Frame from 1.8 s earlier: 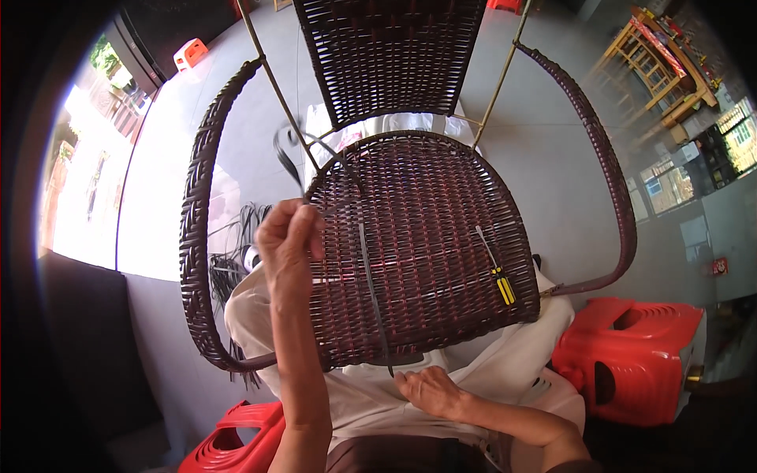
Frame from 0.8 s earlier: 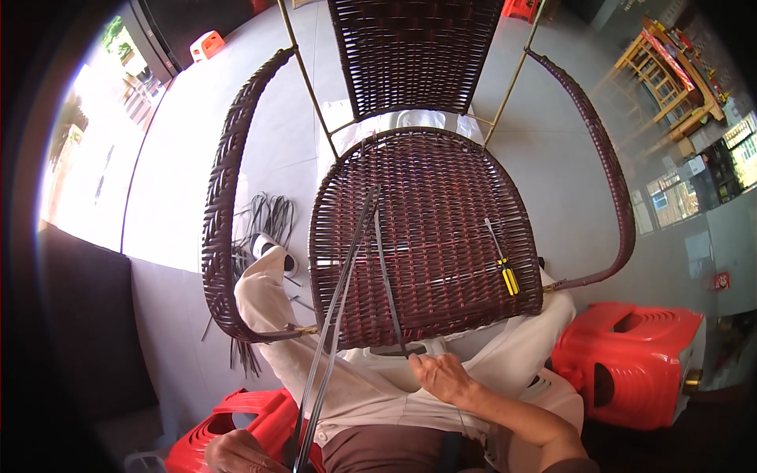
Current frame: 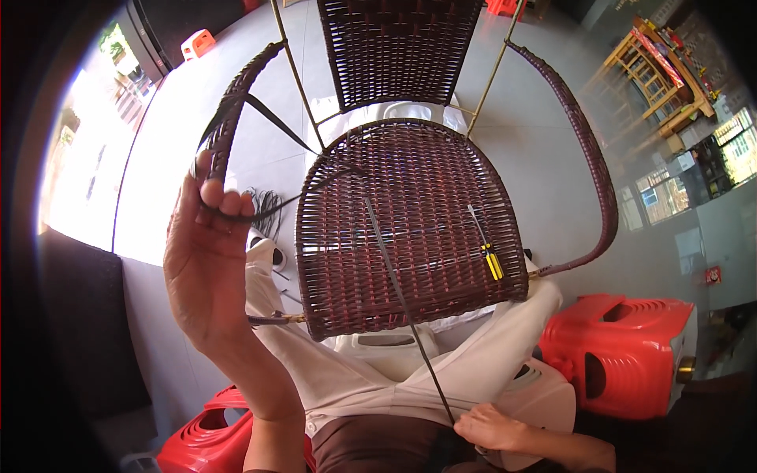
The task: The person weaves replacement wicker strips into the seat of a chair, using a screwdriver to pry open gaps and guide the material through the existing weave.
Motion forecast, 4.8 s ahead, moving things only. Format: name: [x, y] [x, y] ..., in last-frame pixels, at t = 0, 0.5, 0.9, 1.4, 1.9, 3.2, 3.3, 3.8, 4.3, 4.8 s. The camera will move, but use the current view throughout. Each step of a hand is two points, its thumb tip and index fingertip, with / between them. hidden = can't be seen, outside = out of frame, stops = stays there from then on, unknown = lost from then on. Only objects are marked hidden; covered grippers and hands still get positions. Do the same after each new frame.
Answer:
long dark wicker strip: [337, 176] [363, 244] [377, 250] [396, 249] [362, 245] [312, 110] [311, 107] [319, 122] [353, 142] [373, 219]
left hand: [174, 208]/[206, 159] [348, 397]/[344, 385] [380, 404]/[384, 397] [361, 364]/[358, 349] [369, 336]/[385, 331] [235, 6]/outside [238, 5]/outside [248, 1]/outside [318, 26]/[338, 13] [344, 93]/[358, 90]
right hand: [460, 433]/[464, 429] [390, 225]/[391, 234] [365, 214]/[364, 224] [400, 222]/[387, 228] [352, 201]/[340, 200] [365, 205]/[371, 201] [365, 198]/[373, 201] [366, 208]/[367, 210] [391, 249]/[396, 251] [396, 428]/[397, 420]

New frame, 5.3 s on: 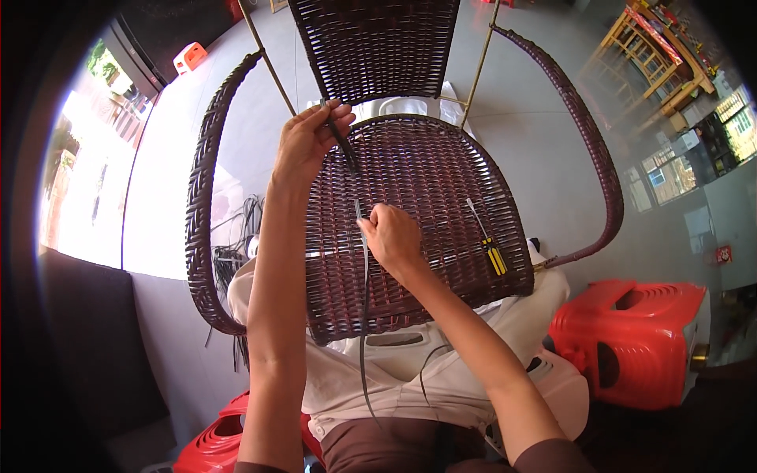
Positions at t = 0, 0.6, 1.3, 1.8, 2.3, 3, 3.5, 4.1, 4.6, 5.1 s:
long dark wicker strip: [364, 242] [367, 262] [370, 272] [363, 258] [367, 254] [361, 254] [355, 269] [364, 267] [350, 211] [364, 245]
left hand: [323, 106]/[337, 102] [328, 141]/[343, 144] [342, 153]/[346, 157] [342, 151]/[344, 156] [343, 163]/[345, 165] [346, 171]/[345, 163] [335, 178]/[340, 167] [341, 214]/[343, 192] [345, 217]/[345, 190] [332, 221]/[339, 199]
right hand: [361, 224]/[376, 229] [375, 293]/[385, 294] [392, 357]/[403, 346] [353, 212]/[364, 225] [361, 232]/[362, 238] [363, 269]/[366, 275] [356, 294]/[360, 297] [363, 248]/[355, 255] [344, 217]/[340, 230] [360, 241]/[353, 251]

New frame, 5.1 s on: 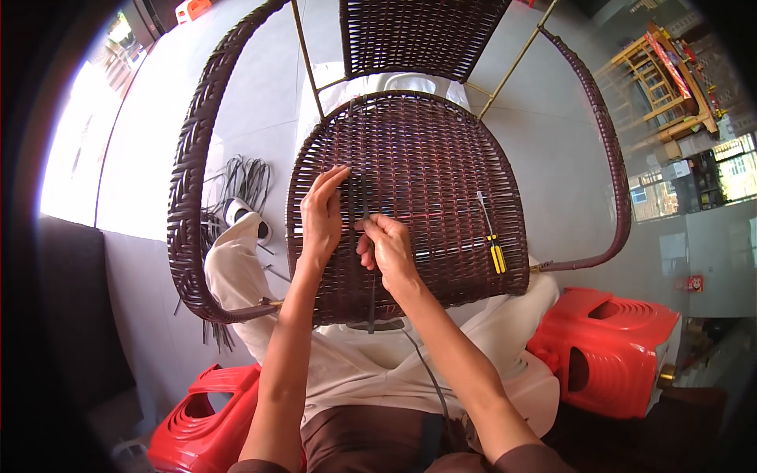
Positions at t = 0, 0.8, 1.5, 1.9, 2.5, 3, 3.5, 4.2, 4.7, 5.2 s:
long dark wicker strip: [368, 225] [377, 254] [398, 259] [404, 243] [430, 230] [402, 244] [417, 193] [403, 172] [493, 150] [400, 164]
left hand: [336, 194]/[347, 171] [378, 201]/[381, 210] [389, 314]/[394, 300] [381, 294]/[380, 286] [386, 334]/[392, 337] [405, 255]/[408, 264] [420, 76]/[427, 82] [410, 279]/[407, 276] [367, 309]/[371, 309] [383, 309]/[393, 312]
right hand: [364, 220]/[355, 230] [381, 287]/[385, 286] [395, 287]/[395, 288] [394, 259]/[400, 266] [475, 181]/[452, 183] [402, 312]/[389, 301] [397, 366]/[388, 360] [442, 235]/[441, 242] [569, 60]/[569, 69] [509, 146]/[521, 134]

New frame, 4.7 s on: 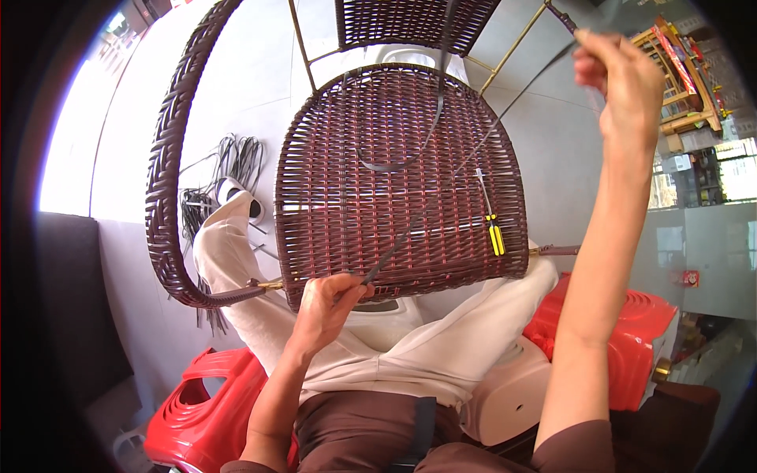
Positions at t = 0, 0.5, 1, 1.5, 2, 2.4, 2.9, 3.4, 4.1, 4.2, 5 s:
long dark wicker strip: [497, 122] [396, 137] [470, 129] [402, 146] [449, 135] [445, 93] [441, 108] [435, 103] [405, 89] [403, 89] [431, 106]
yellow and black screwdriver: [492, 221] [492, 221] [492, 221] [492, 221] [492, 221] [485, 229] [486, 209] [324, 276] [354, 213] [354, 209] [347, 209]
left hand: [360, 290]/[364, 290] [376, 290]/[386, 294] [398, 290]/[402, 294] [415, 281]/[417, 290] [451, 258]/[443, 261] [484, 205]/[476, 206] [486, 216]/[481, 207] [339, 278]/[339, 275] [362, 213]/[369, 226] [362, 208]/[370, 222] [354, 214]/[346, 217]
right hand: [581, 35]/[580, 43] [514, 119]/[526, 108] [417, 228]/[420, 231] [435, 247]/[434, 248] [521, 207]/[519, 210] [577, 190]/[577, 194] [572, 160]/[572, 164] [380, 199]/[374, 200] [386, 117]/[385, 117] [383, 117]/[385, 118] [422, 126]/[423, 128]

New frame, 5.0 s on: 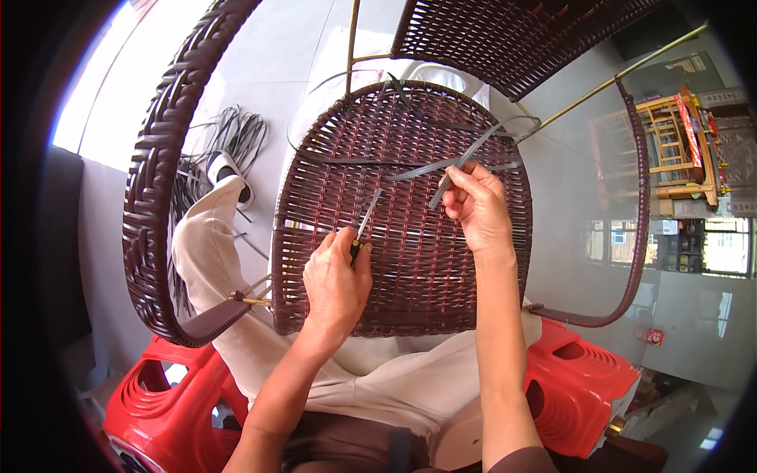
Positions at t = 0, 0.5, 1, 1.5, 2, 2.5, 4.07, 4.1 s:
long dark wicker strip: [471, 149] [453, 121] [432, 136] [432, 131] [479, 142] [440, 144] [441, 125] [441, 125]
right hand: [455, 167]/[456, 169] [427, 151]/[425, 156] [408, 161]/[404, 162] [419, 150]/[417, 152] [469, 148]/[467, 152] [405, 164]/[402, 165] [411, 141]/[412, 144] [411, 141]/[412, 144]

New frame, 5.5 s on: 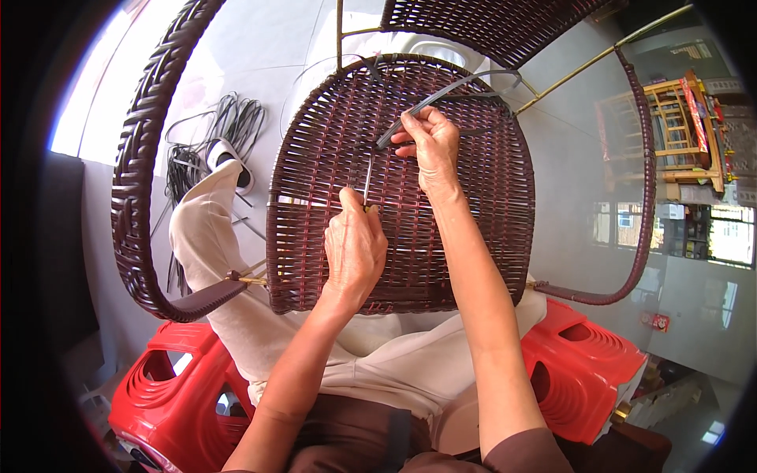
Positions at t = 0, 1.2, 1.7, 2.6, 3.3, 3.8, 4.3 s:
long dark wicker strip: hidden [430, 95] [433, 91] [412, 87] stops
yellow and black screwdriver: [364, 207] [367, 208] [367, 209] [357, 218] stops
left hand: [373, 209]/[360, 207] [375, 209]/[363, 201] [375, 210]/[363, 202] [363, 220]/[355, 217] stops

